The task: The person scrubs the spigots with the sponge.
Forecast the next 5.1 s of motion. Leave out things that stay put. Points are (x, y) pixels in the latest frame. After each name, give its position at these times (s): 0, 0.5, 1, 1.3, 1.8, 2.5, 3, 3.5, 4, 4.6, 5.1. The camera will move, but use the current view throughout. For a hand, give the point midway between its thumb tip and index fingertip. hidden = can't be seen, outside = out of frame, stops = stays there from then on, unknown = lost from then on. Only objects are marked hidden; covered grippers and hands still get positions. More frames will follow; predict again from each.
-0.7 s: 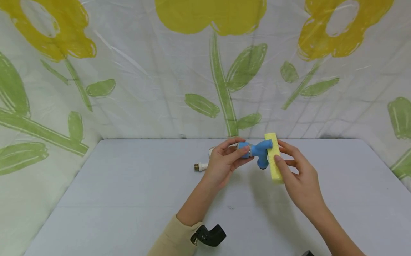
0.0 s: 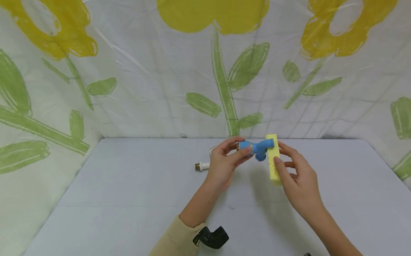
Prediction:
blue spigot: (258, 149) (258, 148) (259, 148) (257, 145) (256, 143) (256, 141) (256, 143) (257, 145) (259, 154) (258, 158) (262, 162)
left hand: (246, 145) (247, 145) (247, 144) (244, 141) (242, 140) (240, 138) (241, 139) (243, 139) (244, 143) (249, 146) (255, 149)

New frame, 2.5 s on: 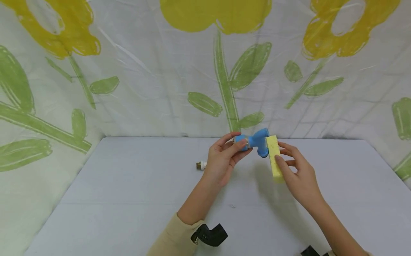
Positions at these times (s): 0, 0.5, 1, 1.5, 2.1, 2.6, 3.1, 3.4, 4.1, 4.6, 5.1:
blue spigot: (257, 141) (258, 142) (258, 145) (261, 153) (260, 158) (263, 162) (265, 165) (266, 165) (266, 164) (269, 167) (269, 169)
yellow sponge: (275, 159) (276, 157) (276, 157) (275, 155) (272, 157) (276, 155) (281, 152) (281, 151) (281, 151) (285, 148) (284, 150)
left hand: (241, 138) (242, 138) (245, 139) (246, 143) (250, 146) (256, 148) (259, 151) (260, 152) (263, 153) (263, 158) (261, 162)
right hand: (274, 149) (275, 148) (275, 148) (276, 148) (272, 151) (275, 149) (281, 146) (281, 147) (283, 147) (286, 143) (284, 143)

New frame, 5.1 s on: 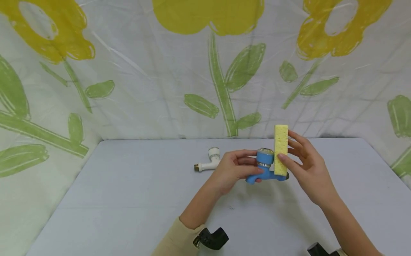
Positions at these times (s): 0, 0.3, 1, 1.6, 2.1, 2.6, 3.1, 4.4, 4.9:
blue spigot: (266, 169) (264, 168) (263, 168) (264, 168) (261, 164) (259, 161) (261, 161) (255, 169) (256, 171)
yellow sponge: (281, 150) (280, 151) (282, 151) (281, 151) (279, 155) (280, 157) (280, 157) (285, 171) (286, 173)
left hand: (258, 162) (258, 162) (254, 164) (255, 166) (253, 164) (250, 163) (251, 163) (251, 171) (251, 171)
right hand: (281, 144) (282, 145) (284, 145) (283, 145) (280, 148) (282, 148) (283, 142) (278, 161) (279, 165)

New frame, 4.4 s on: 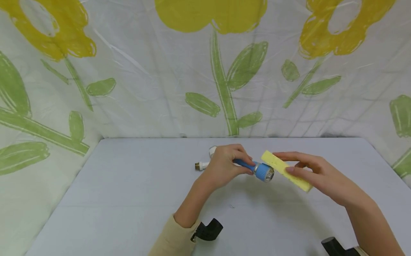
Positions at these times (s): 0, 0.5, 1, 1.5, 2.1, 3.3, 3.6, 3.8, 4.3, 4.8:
blue spigot: (256, 169) (257, 170) (256, 167) (253, 165) (249, 165) (249, 160) (248, 158) (248, 158) (247, 158) (256, 164)
yellow sponge: (286, 171) (288, 173) (288, 173) (287, 173) (288, 168) (283, 159) (284, 159) (288, 157) (291, 153) (287, 157)
left hand: (252, 170) (253, 171) (252, 163) (251, 162) (249, 159) (244, 150) (241, 148) (241, 148) (241, 149) (251, 156)
right hand: (279, 160) (280, 165) (280, 168) (277, 175) (275, 178) (271, 170) (275, 170) (280, 168) (282, 165) (278, 159)

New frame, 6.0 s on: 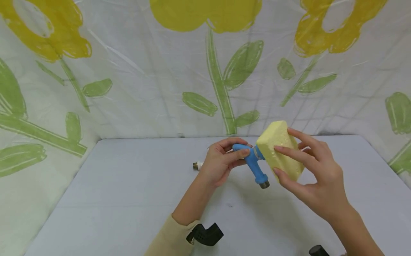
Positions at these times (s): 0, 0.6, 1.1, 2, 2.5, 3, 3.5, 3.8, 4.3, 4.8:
blue spigot: (253, 159) (255, 161) (253, 160) (243, 155) (247, 155) (251, 155) (252, 155) (255, 154) (260, 154) (259, 157)
yellow sponge: (281, 151) (287, 150) (283, 152) (291, 148) (293, 147) (292, 146) (296, 144) (298, 144) (301, 143) (304, 143)
left hand: (246, 149) (248, 152) (246, 145) (236, 138) (241, 141) (246, 145) (252, 147) (254, 147) (259, 149) (258, 153)
right hand: (277, 159) (286, 147) (283, 149) (290, 141) (291, 140) (290, 140) (294, 139) (296, 139) (300, 138) (304, 137)

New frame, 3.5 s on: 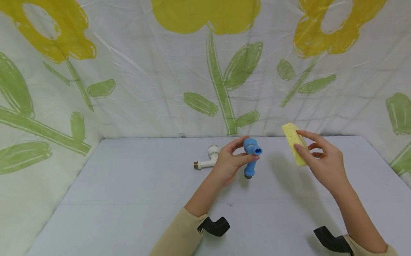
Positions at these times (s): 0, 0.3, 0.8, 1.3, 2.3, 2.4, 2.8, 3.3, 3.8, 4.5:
blue spigot: (251, 154) (254, 154) (260, 154) (259, 156) (259, 159) (260, 160) (255, 163) stops
yellow sponge: (295, 144) (297, 144) (301, 143) (304, 143) (305, 143) (304, 143) (299, 145) (290, 147) (280, 147) (266, 142)
left hand: (251, 146) (254, 147) (259, 149) (258, 153) (260, 154) (259, 154) (252, 152) (230, 152) (211, 152) (204, 159)
right hand: (293, 139) (295, 139) (300, 138) (304, 137) (304, 137) (303, 138) (298, 139) (288, 142) (278, 141) (262, 137)

